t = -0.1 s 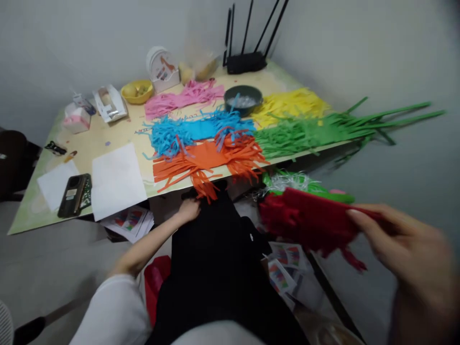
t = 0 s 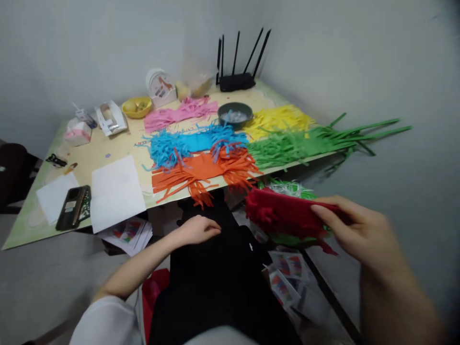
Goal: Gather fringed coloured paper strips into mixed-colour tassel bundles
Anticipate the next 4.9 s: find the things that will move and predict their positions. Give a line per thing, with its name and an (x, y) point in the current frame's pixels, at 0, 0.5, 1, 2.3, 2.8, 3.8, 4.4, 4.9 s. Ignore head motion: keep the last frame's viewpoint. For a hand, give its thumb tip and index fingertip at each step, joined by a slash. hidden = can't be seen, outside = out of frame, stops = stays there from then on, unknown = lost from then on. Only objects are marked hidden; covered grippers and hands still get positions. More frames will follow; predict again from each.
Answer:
dark red fringed paper stack: (287, 215) (209, 189) (206, 174) (195, 178) (194, 174) (193, 171) (184, 177) (178, 174)
left hand: (217, 227)/(219, 228) (201, 171)/(205, 162) (198, 154)/(201, 146) (188, 147)/(188, 124) (178, 147)/(189, 130) (175, 137)/(186, 132) (169, 144)/(172, 128) (166, 145)/(169, 126)
right hand: (316, 208)/(311, 208) (229, 142)/(228, 151) (212, 133)/(213, 147) (192, 143)/(182, 139) (196, 134)/(196, 145) (191, 129)/(201, 144) (181, 140)/(170, 141) (179, 141)/(166, 137)

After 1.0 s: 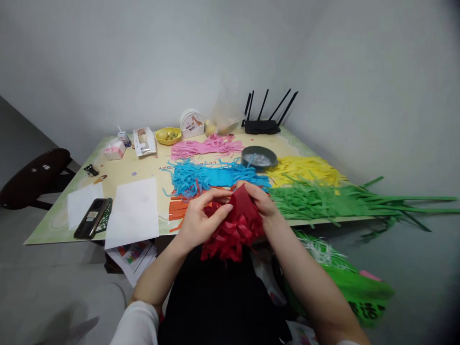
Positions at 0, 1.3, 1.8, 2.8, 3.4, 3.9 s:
dark red fringed paper stack: (234, 222) (223, 225) (223, 222) (224, 221) (216, 226) (211, 223)
left hand: (231, 205)/(234, 196) (221, 194)/(223, 173) (212, 192)/(223, 178) (214, 188)/(222, 181) (208, 193)/(211, 177) (206, 194)/(209, 176)
right hand: (244, 183)/(240, 193) (226, 192)/(215, 184) (232, 186)/(228, 193) (230, 183)/(236, 197) (219, 191)/(207, 188) (218, 193)/(205, 184)

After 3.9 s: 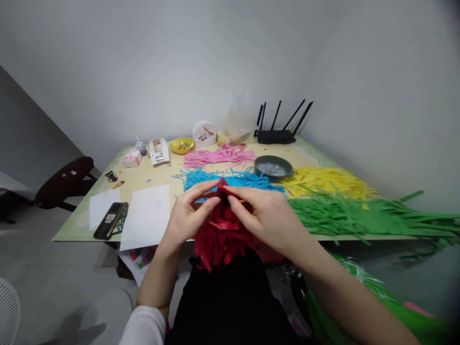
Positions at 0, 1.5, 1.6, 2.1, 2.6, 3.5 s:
dark red fringed paper stack: (224, 226) (224, 226) (224, 227) (221, 200) (217, 180) (214, 168)
left hand: (219, 199)/(223, 182) (217, 191)/(221, 179) (217, 191)/(221, 180) (206, 185)/(215, 173) (207, 174)/(208, 158) (214, 183)/(220, 171)
right hand: (230, 198)/(218, 190) (226, 192)/(214, 190) (227, 191)/(217, 193) (222, 177)/(218, 172) (219, 160)/(217, 154) (226, 147)/(223, 142)

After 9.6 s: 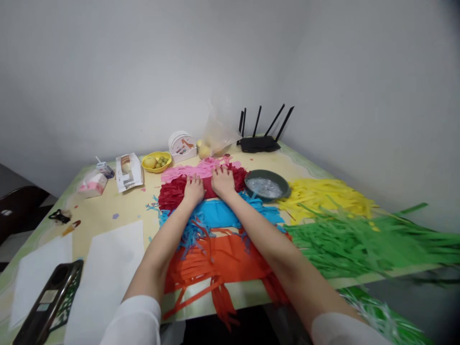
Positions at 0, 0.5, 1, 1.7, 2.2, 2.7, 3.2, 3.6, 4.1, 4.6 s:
dark red fringed paper stack: (206, 188) (205, 190) (209, 200) stops
orange fringed paper sheet: (226, 259) (226, 259) (226, 259) (237, 262) (230, 269) (57, 291) outside outside outside outside
left hand: (206, 190)/(202, 180) (194, 185)/(192, 181) (218, 254)/(211, 234) (233, 268)/(233, 266) (222, 259)/(225, 255) (39, 319)/(34, 320) outside (215, 344)/outside outside outside
right hand: (215, 179)/(215, 169) (217, 184)/(217, 177) (252, 278)/(241, 268) (249, 268)/(250, 268) (237, 278)/(227, 255) (254, 255)/(243, 246) outside/(222, 323) outside/(253, 323) outside outside

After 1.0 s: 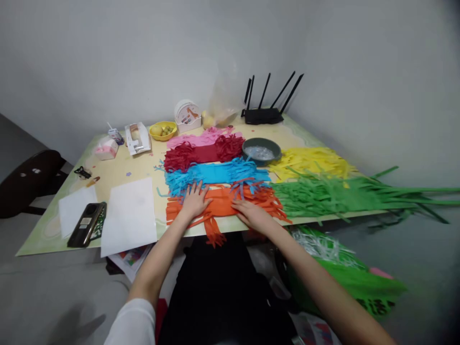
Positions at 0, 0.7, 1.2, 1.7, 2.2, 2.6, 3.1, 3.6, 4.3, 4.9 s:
orange fringed paper sheet: (219, 202) (226, 205) (219, 206) (105, 187) (207, 231) (215, 231) (219, 229) (222, 236) (219, 231) (220, 232)
left hand: (211, 199)/(208, 186) (222, 206)/(223, 207) (213, 197)/(216, 195) (97, 197)/(96, 195) (191, 231)/(199, 225) (202, 223)/(196, 231) (190, 235)/(200, 235) (208, 234)/(203, 234) (201, 227)/(202, 224) (204, 232)/(198, 228)
right hand: (236, 214)/(229, 208) (234, 208)/(235, 209) (224, 212)/(218, 200) (239, 196)/(231, 192) (222, 229)/(208, 217) (230, 223)/(228, 217) (243, 228)/(242, 231) (257, 236)/(241, 227) (237, 229)/(237, 226) (240, 232)/(244, 238)

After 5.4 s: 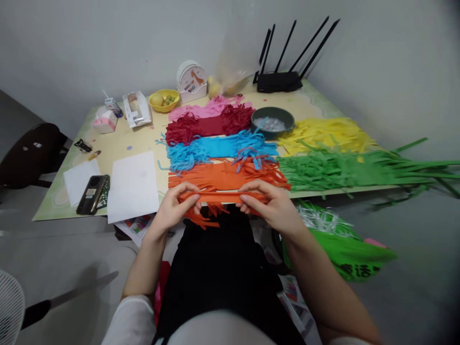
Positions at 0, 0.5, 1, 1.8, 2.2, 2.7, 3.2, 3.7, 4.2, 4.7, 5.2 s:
orange fringed paper sheet: (219, 197) (218, 197) (218, 197) (220, 210) (217, 197) (216, 185) (194, 169) (208, 177) (212, 182) (210, 194) (210, 207)
small clear plastic fastener: hidden hidden hidden hidden hidden hidden hidden hidden (231, 157) (215, 180) (215, 188)
left hand: (202, 196)/(199, 196) (201, 198)/(196, 202) (201, 198)/(203, 196) (214, 210)/(219, 211) (209, 201)/(217, 199) (211, 179)/(216, 177) (182, 154)/(186, 156) (202, 157)/(205, 163) (216, 163)/(215, 165) (213, 180)/(213, 182) (214, 187)/(214, 190)
right hand: (239, 197)/(239, 195) (238, 197)/(235, 196) (238, 197)/(233, 194) (237, 212)/(226, 220) (226, 201)/(216, 193) (217, 180)/(213, 180) (257, 111)/(255, 114) (268, 108)/(269, 109) (237, 156)/(235, 155) (218, 180)/(216, 183) (215, 187)/(217, 187)

